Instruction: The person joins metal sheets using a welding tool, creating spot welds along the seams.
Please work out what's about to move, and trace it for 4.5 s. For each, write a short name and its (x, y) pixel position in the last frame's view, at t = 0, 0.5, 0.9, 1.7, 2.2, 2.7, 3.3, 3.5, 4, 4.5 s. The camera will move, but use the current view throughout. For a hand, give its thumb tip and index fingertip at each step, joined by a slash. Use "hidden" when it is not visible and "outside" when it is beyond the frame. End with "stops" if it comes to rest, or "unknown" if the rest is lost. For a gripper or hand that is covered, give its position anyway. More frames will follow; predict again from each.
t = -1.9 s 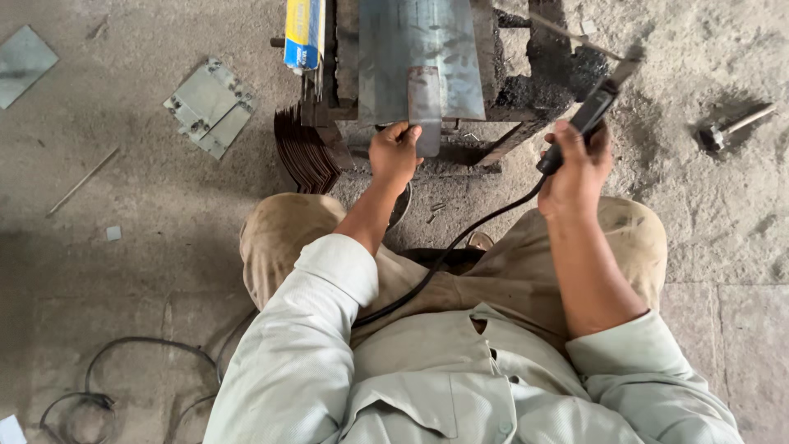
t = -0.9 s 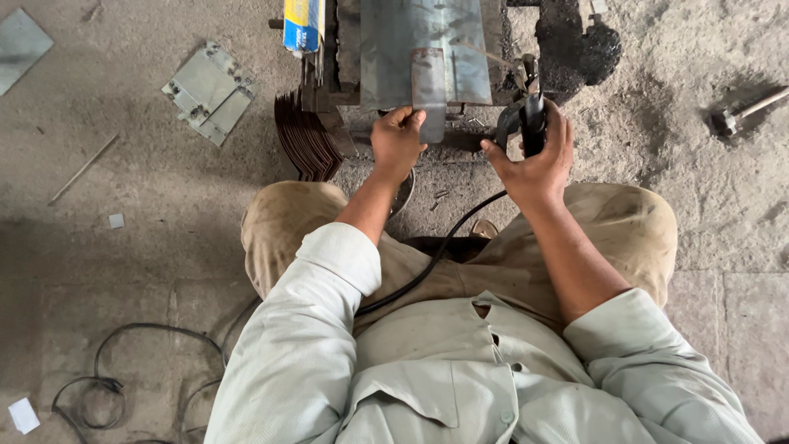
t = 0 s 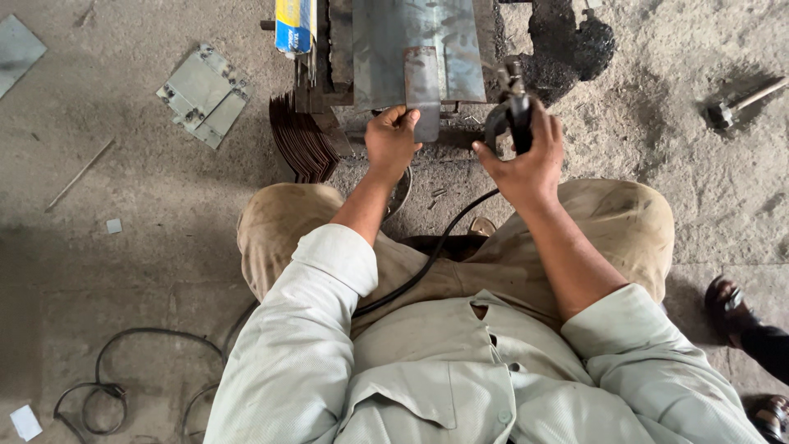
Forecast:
black welding electrode holder: (517, 113) (516, 112) (527, 108) (537, 102) (534, 103) (552, 94) (544, 98) stops
right hand: (478, 150)/(530, 102) (483, 147)/(532, 96) (489, 140)/(537, 99) (496, 132)/(545, 87) (495, 136)/(534, 88) (510, 125)/(568, 73) (505, 131)/(555, 80) (504, 134)/(555, 83) (506, 130)/(541, 94) (511, 136)/(566, 80)

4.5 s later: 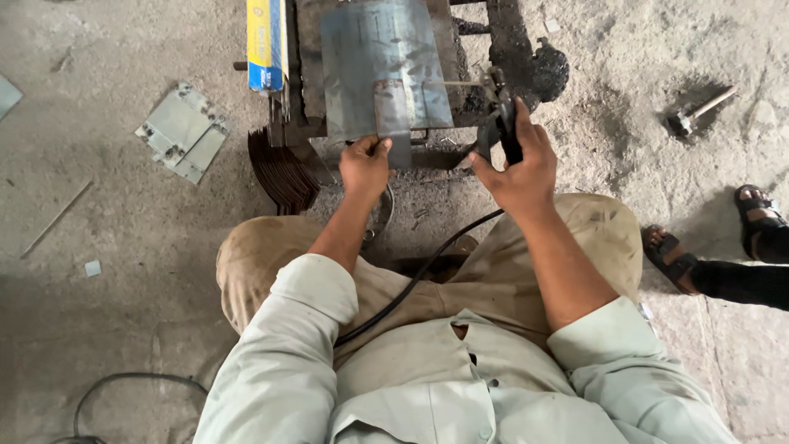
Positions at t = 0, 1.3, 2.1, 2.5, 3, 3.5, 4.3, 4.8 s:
black welding electrode holder: (505, 121) (525, 109) (525, 103) (547, 122) (523, 128) (480, 169) (478, 171) (604, 116)
left hand: (389, 142)/(386, 142) (386, 141)/(385, 141) (389, 138)/(380, 135) (409, 144)/(401, 140) (392, 155)/(390, 156) stops
right hand: (476, 156)/(519, 101) (491, 145)/(535, 89) (505, 143)/(524, 129) (528, 144)/(546, 133) (492, 168)/(530, 109) (509, 142)/(471, 146) (509, 143)/(476, 149) (553, 134)/(622, 111)

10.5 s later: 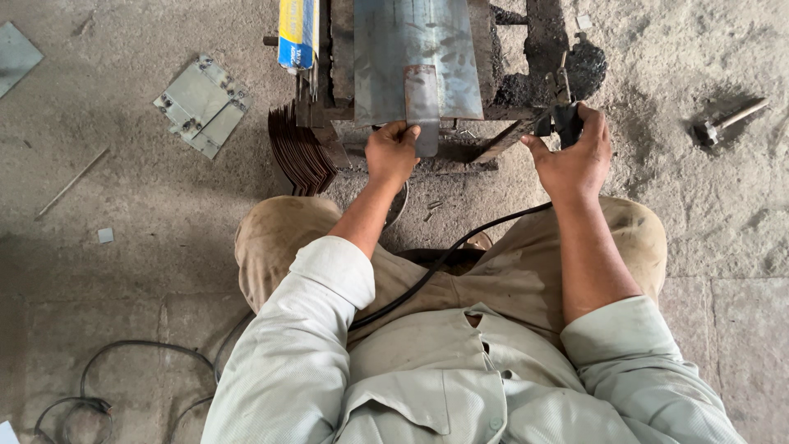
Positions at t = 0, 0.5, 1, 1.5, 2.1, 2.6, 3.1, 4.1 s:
black welding electrode holder: (567, 117) (568, 117) (567, 118) (567, 119) (565, 121) (568, 117) (584, 118) (491, 144)
right hand: (522, 139)/(579, 112) (523, 139)/(579, 112) (523, 140)/(580, 112) (523, 140)/(579, 114) (523, 141)/(576, 115) (528, 137)/(579, 115) (548, 131)/(594, 118) (473, 168)/(499, 119)

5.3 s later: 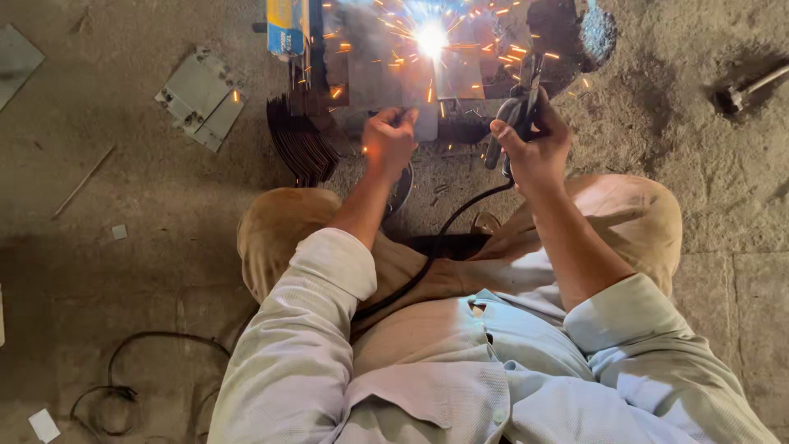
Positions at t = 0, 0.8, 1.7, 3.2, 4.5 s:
black welding electrode holder: (520, 109) (520, 113) (520, 110) (365, 193) (364, 187)
left hand: (415, 109)/(416, 119) (415, 111)/(414, 115) (414, 110)/(416, 118) (422, 119)/(433, 130) (438, 134)/(445, 137)
right hand: (495, 123)/(511, 102) (492, 124)/(510, 102) (494, 124)/(508, 101) (374, 218)/(363, 177) (360, 195)/(353, 161)

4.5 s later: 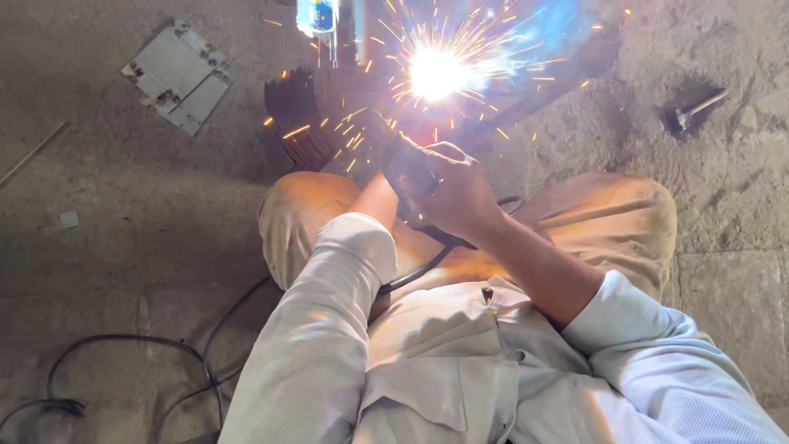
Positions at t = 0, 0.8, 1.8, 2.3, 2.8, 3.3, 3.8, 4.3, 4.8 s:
black welding electrode holder: (409, 170) (410, 145) (413, 146) (421, 123) (420, 120) (422, 112) (423, 103) (428, 103) (452, 109)
left hand: (439, 134)/(444, 138) (444, 127)/(450, 124) (433, 128)/(440, 117) (446, 152)/(448, 134) (435, 156)/(444, 153) (444, 160)/(439, 152) (443, 167)/(439, 165) (443, 173)/(435, 169) (444, 177)/(432, 175)
right hand: (403, 178)/(400, 144) (409, 174)/(412, 127) (409, 163)/(407, 127) (423, 145)/(429, 109) (426, 141)/(430, 106) (429, 138)/(434, 100) (431, 136)/(438, 99) (431, 131)/(440, 110) (456, 111)/(456, 108)

